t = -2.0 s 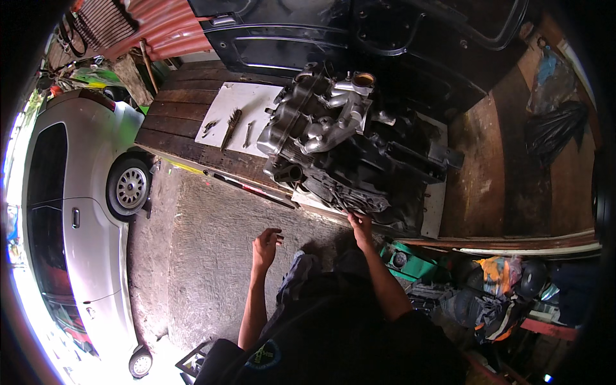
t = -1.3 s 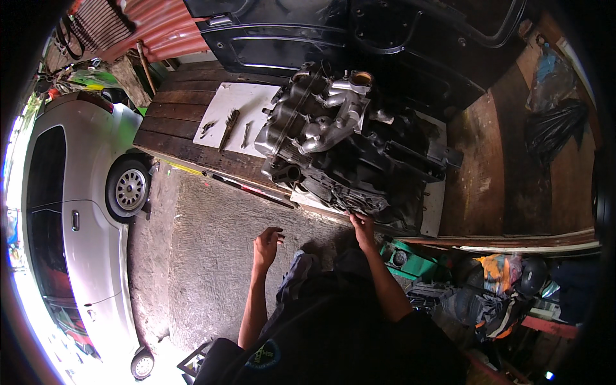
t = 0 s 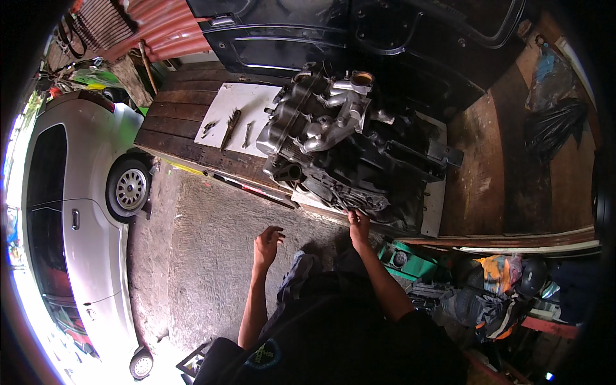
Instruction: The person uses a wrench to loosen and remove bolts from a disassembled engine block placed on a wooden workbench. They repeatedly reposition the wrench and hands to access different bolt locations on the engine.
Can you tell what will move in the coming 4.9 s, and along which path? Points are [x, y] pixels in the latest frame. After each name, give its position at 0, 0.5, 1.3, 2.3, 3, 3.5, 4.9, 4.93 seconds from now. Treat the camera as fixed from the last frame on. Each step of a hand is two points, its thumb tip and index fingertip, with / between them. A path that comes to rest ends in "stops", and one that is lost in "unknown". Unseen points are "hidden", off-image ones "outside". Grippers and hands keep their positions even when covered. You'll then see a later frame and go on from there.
long metal socket wrench: [348, 210] [343, 208] [345, 204] [346, 211] [346, 211] [349, 210] [319, 221] [322, 221]
right hand: [350, 213]/[346, 213] [347, 213]/[343, 218] [354, 214]/[356, 211] [348, 214]/[347, 213] [349, 214]/[346, 215] [351, 212]/[348, 212] [303, 235]/[304, 232] [309, 236]/[308, 234]

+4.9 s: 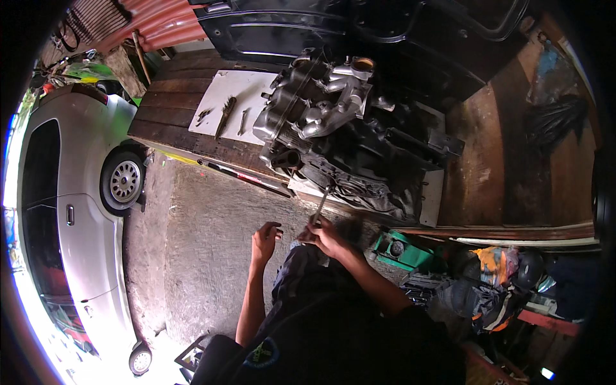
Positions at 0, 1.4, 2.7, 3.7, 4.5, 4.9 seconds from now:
long metal socket wrench: [320, 207] [343, 192] [342, 194] [338, 189] [343, 190] [345, 193]
left hand: [273, 228]/[279, 225] [277, 215]/[282, 211] [272, 197]/[264, 174] [266, 173]/[269, 153] stops
right hand: [306, 222]/[306, 220] [346, 198]/[348, 197] [344, 202]/[342, 209] [344, 197]/[341, 201] [353, 199]/[350, 197] [356, 203]/[350, 200]

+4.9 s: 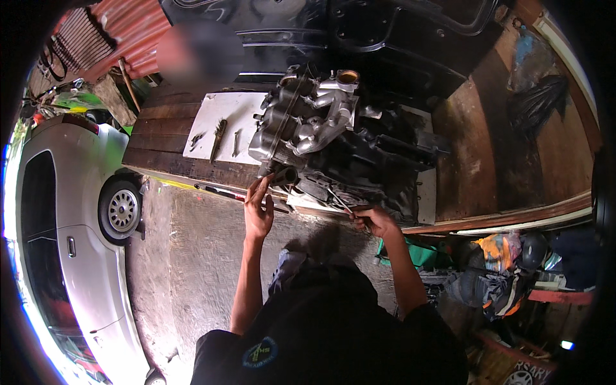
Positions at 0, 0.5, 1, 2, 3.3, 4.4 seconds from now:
long metal socket wrench: [344, 205] [351, 206] [317, 198] [318, 195] [342, 202] [335, 203]
right hand: [355, 213]/[349, 211] [366, 205]/[349, 202] [322, 192]/[321, 191] [310, 194]/[310, 201] [343, 205]/[350, 205] [337, 211]/[335, 213]

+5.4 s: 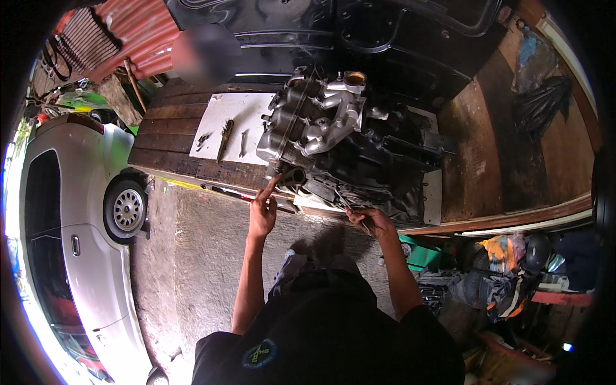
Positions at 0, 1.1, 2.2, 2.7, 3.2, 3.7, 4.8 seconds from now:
long metal socket wrench: [354, 213] [358, 210] [309, 194] [337, 199] [346, 199] [360, 197] [328, 202]
right hand: [357, 209]/[347, 208] [366, 208]/[353, 206] [303, 189]/[307, 191] [332, 204]/[336, 208] [349, 206]/[352, 207] [362, 195]/[351, 193] [321, 202]/[325, 200]

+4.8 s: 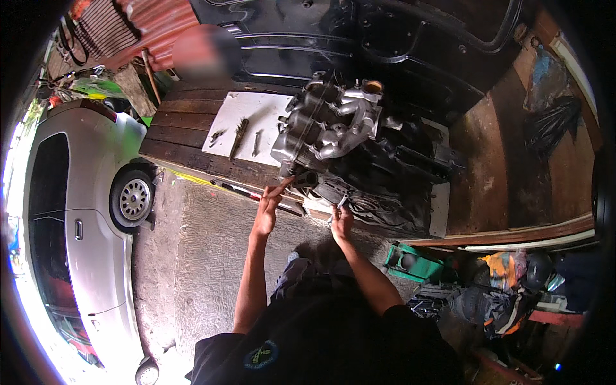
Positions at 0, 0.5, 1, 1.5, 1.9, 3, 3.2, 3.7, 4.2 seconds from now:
long metal socket wrench: [339, 207] [360, 210] [365, 216] [341, 205] [347, 220] [349, 233] [335, 221] [294, 237] [279, 232]
small dark bolt: hidden hidden hidden hidden hidden hidden [322, 207] [276, 233] [218, 248]
left hand: [280, 197]/[289, 178] [284, 196]/[291, 177] [285, 195]/[292, 178] [284, 198]/[291, 178] [284, 195]/[291, 178] [290, 201]/[291, 179] [297, 213]/[297, 202] [275, 239]/[273, 234] [219, 250]/[220, 248]
right hand: [332, 206]/[335, 205] [359, 213]/[369, 221] [367, 212]/[362, 212] [343, 197]/[341, 194] [347, 195]/[345, 193] [338, 204]/[332, 203] [327, 213]/[322, 207] [282, 237]/[277, 229] [267, 215]/[262, 215]

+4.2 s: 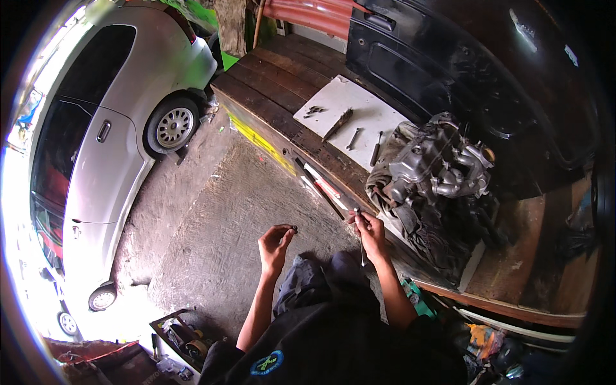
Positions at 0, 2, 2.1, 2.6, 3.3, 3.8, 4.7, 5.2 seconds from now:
long metal socket wrench: [360, 237] [321, 152] [322, 152] [328, 139] [324, 195] [352, 258] [415, 239] [420, 232]
small dark bolt: [293, 229] [317, 114] [318, 113] [326, 113] stops
left hand: [293, 232]/[293, 229] [319, 124]/[321, 119] [318, 124]/[320, 118] [318, 113]/[323, 106] [323, 171]/[327, 170] [345, 217]/[349, 218] [373, 211]/[375, 213] [383, 234]/[387, 234]
right hand: [356, 217]/[349, 214] [331, 142]/[328, 141] [331, 143]/[328, 142] [332, 134]/[326, 135] [322, 209]/[325, 209] [348, 272]/[351, 269] [416, 250]/[416, 246] [425, 241]/[425, 239]

